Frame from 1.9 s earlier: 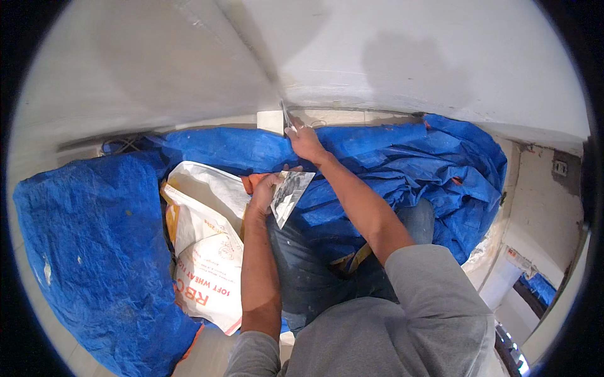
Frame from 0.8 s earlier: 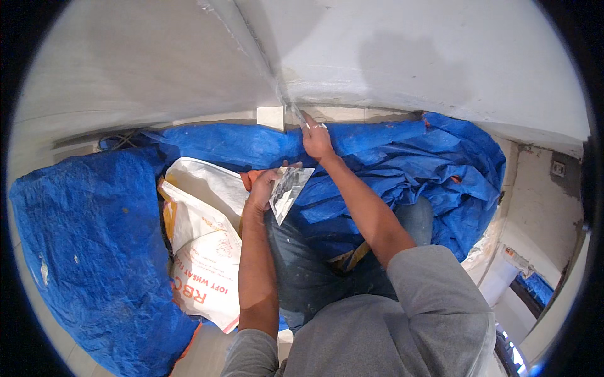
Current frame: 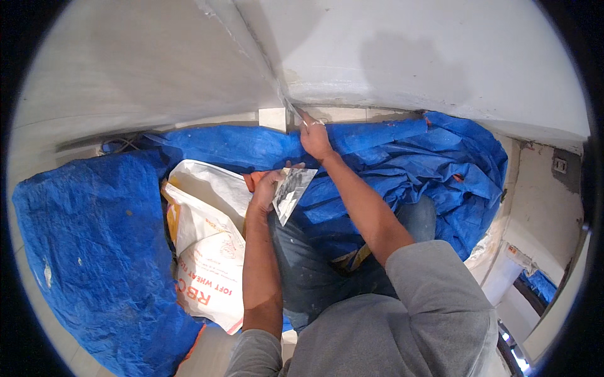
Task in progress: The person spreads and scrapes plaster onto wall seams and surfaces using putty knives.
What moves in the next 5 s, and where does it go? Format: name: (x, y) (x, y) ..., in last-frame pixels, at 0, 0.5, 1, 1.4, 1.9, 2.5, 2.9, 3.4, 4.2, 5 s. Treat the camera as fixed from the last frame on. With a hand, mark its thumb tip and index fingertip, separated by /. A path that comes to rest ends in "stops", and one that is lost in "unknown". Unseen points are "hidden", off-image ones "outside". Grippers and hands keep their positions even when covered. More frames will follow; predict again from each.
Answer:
metal putty knife with pale wooden grip: (298, 115) (297, 112) (301, 113) (290, 116) (294, 116) (292, 114) (296, 112) (327, 146) (401, 241) (390, 348)
wide plaster-covered putty knife: (291, 190) (292, 190) (290, 189) (290, 188) (282, 182) (287, 184) (290, 184) (283, 174) (351, 278) (332, 302)
left hand: (280, 175)/(298, 165) (283, 176)/(301, 168) (281, 173)/(297, 166) (282, 175)/(294, 170) (272, 171)/(280, 161) (277, 171)/(285, 161) (280, 172)/(297, 163) (266, 173)/(270, 161) (331, 276)/(344, 257) (300, 308)/(308, 274)
right hand: (301, 124)/(299, 109) (301, 124)/(297, 107) (304, 125)/(303, 108) (295, 130)/(294, 110) (302, 127)/(299, 110) (301, 126)/(298, 111) (300, 121)/(298, 106) (328, 164)/(325, 145) (408, 248)/(395, 225) (414, 336)/(379, 362)

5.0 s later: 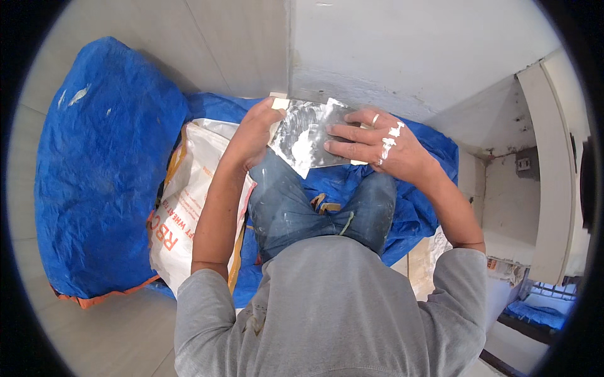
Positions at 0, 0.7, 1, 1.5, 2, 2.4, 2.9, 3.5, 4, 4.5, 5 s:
metal putty knife with pale wooden grip: (342, 134) (332, 80) outside hidden hidden hidden outside outside outside outside outside
wide plaster-covered putty knife: (300, 134) (261, 128) (277, 149) stops
left hand: (281, 112)/(289, 99) (247, 123)/(253, 114) (263, 144)/(265, 137) (264, 146)/(266, 140) stops
right hand: (365, 151)/(335, 142) (356, 90)/(346, 80) outside unknown

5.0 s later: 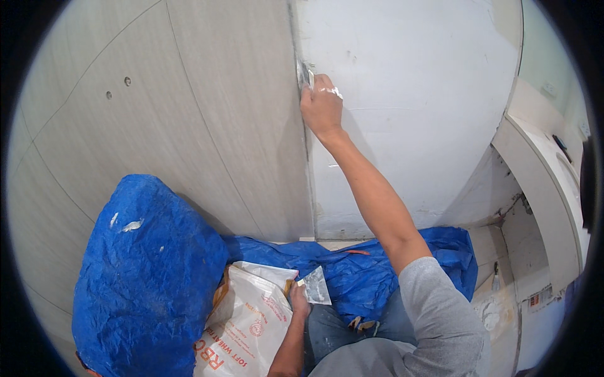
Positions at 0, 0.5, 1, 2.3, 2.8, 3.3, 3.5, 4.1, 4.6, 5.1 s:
metal putty knife with pale wooden grip: (306, 78) (309, 64) (307, 61) (294, 37) (298, 25) (313, 31) (298, 28) (304, 52) (309, 70) (310, 89)
right hand: (307, 86)/(310, 81) (312, 71)/(317, 67) (307, 66)/(313, 63) (293, 43)/(301, 41) (301, 32)/(306, 31) (315, 35)/(321, 34) (300, 29)/(308, 30) (305, 53)/(313, 54) (310, 75)/(316, 69) (310, 95)/(315, 90)

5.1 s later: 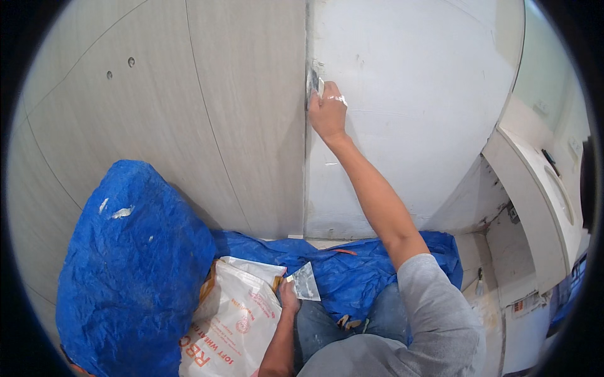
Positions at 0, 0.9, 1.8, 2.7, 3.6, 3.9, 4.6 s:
metal putty knife with pale wooden grip: (314, 88) (321, 250) (348, 273) (351, 190) outside outside outside
wide plaster-covered putty knife: (304, 283) (309, 279) (317, 286) (298, 266) (304, 283) stops
left hand: (292, 282)/(296, 279) (297, 280)/(300, 273) (304, 271)/(309, 259) (278, 266)/(278, 263) (293, 281)/(291, 280) stops
right hand: (314, 93)/(319, 89) (330, 258)/(324, 247) (367, 273)/(347, 282) (358, 193)/(348, 191) outside outside outside

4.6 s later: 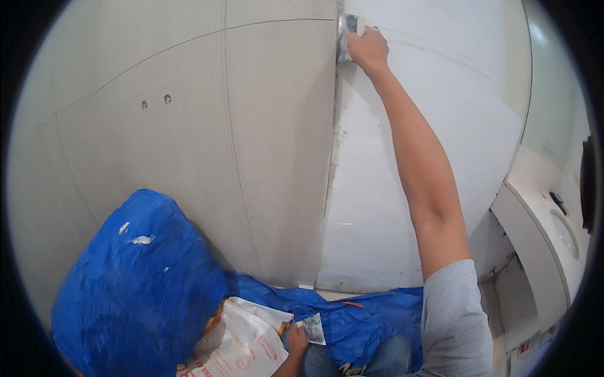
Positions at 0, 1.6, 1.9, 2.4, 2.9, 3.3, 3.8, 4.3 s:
metal putty knife with pale wooden grip: (349, 38) (337, 53) (343, 59) (343, 59) (339, 70) (345, 84) (339, 77) (332, 90)
right hand: (352, 38)/(353, 37) (340, 60)/(343, 63) (349, 63)/(350, 69) (347, 65)/(350, 69) (341, 81)/(345, 83) (349, 90)/(353, 95) (342, 84)/(349, 90) (333, 104)/(337, 103)

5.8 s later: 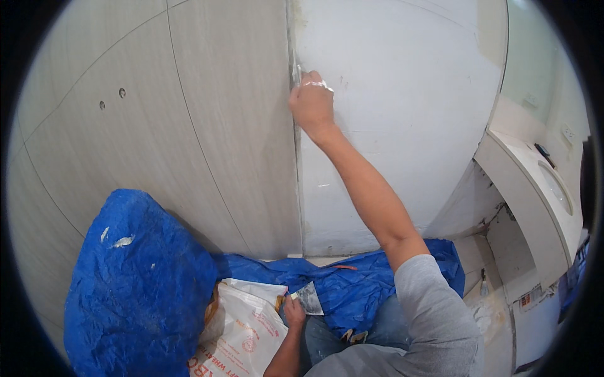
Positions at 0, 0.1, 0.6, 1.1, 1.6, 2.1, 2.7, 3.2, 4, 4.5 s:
metal putty knife with pale wooden grip: (296, 77) (286, 78) (305, 78) (301, 80) (295, 94) (308, 94) (301, 81) (306, 91) (304, 107) (307, 114)
right hand: (297, 86)/(303, 82) (287, 91)/(292, 87) (309, 87)/(313, 85) (302, 87)/(309, 86) (296, 103)/(301, 98) (309, 101)/(314, 98) (300, 87)/(308, 88) (308, 97)/(311, 94) (303, 118)/(310, 118) (308, 123)/(316, 121)

